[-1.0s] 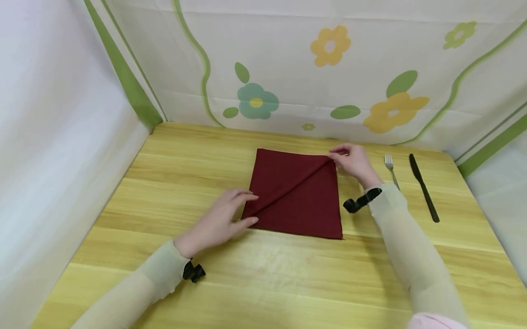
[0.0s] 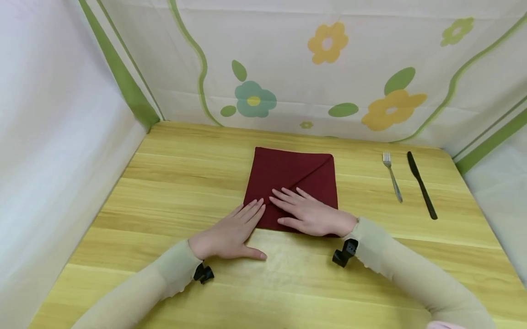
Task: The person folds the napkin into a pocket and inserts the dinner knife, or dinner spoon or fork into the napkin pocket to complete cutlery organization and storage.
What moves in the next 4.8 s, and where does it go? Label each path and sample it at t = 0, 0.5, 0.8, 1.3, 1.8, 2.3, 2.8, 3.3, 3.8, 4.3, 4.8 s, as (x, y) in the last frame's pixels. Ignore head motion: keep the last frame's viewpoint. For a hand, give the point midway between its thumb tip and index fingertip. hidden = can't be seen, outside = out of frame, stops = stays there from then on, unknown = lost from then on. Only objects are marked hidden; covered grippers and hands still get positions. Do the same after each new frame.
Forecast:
left hand: (266, 233) (263, 234) (263, 233) (257, 172) (258, 142) (260, 150) (260, 151) (259, 149) stops
right hand: (277, 209) (313, 175) (319, 170) (328, 175) (314, 218) (254, 228) (239, 225) (240, 224) (244, 220) (246, 216) unknown

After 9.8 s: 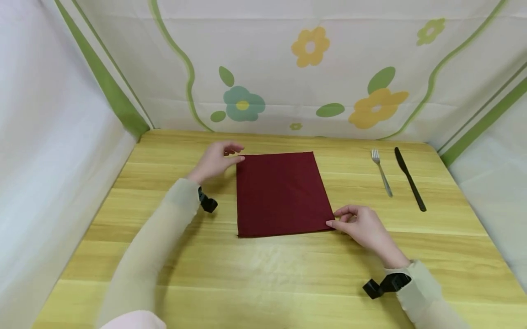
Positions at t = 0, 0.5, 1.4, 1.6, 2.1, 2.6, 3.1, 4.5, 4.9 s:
left hand: (243, 154) (244, 156) (237, 173) (234, 186) (237, 222) (248, 184) (261, 164) (259, 183) (246, 222)
right hand: (333, 221) (335, 223) (345, 195) (343, 181) (322, 154) (320, 154) (322, 203) (326, 220) (327, 227)

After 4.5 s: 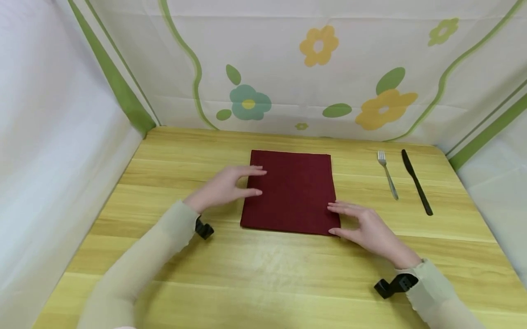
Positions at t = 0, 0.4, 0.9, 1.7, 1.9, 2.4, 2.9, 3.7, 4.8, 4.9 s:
left hand: (263, 183) (250, 221) (244, 221) (248, 210) (248, 207) (247, 201) (248, 191) (249, 193) (256, 204) (258, 214)
right hand: (331, 221) (331, 229) (332, 232) (332, 231) (333, 227) (336, 209) (333, 196) (330, 194) (329, 199) (322, 208)

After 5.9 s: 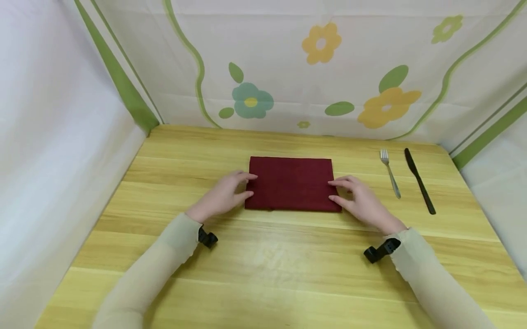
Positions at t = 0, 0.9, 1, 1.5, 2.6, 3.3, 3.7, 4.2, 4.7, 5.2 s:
left hand: (256, 187) (254, 180) (254, 180) (263, 191) (265, 213) (265, 202) (264, 203) (253, 156) (259, 159) (259, 161)
right hand: (330, 192) (329, 185) (329, 186) (327, 195) (340, 208) (337, 206) (339, 209) (339, 169) (328, 161) (327, 163)

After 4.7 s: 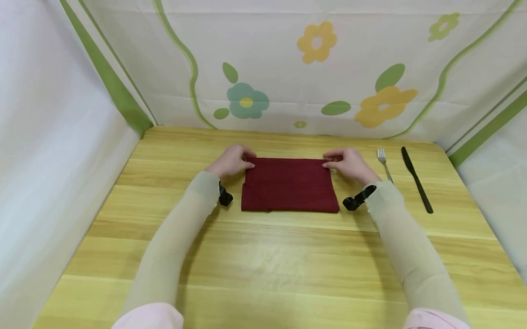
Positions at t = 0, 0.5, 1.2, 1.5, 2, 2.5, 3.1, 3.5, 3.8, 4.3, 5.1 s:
dark red cloth napkin: (289, 185) (289, 185) (289, 182) (289, 185) (289, 194) (290, 199) stops
left hand: (255, 160) (255, 162) (257, 157) (258, 162) (256, 184) (252, 205) (251, 200) (251, 193) (247, 196) (249, 202) (246, 204)
right hand: (324, 161) (324, 163) (329, 159) (333, 167) (337, 188) (333, 211) (292, 199) (258, 202) (263, 194) (263, 193) (255, 199)

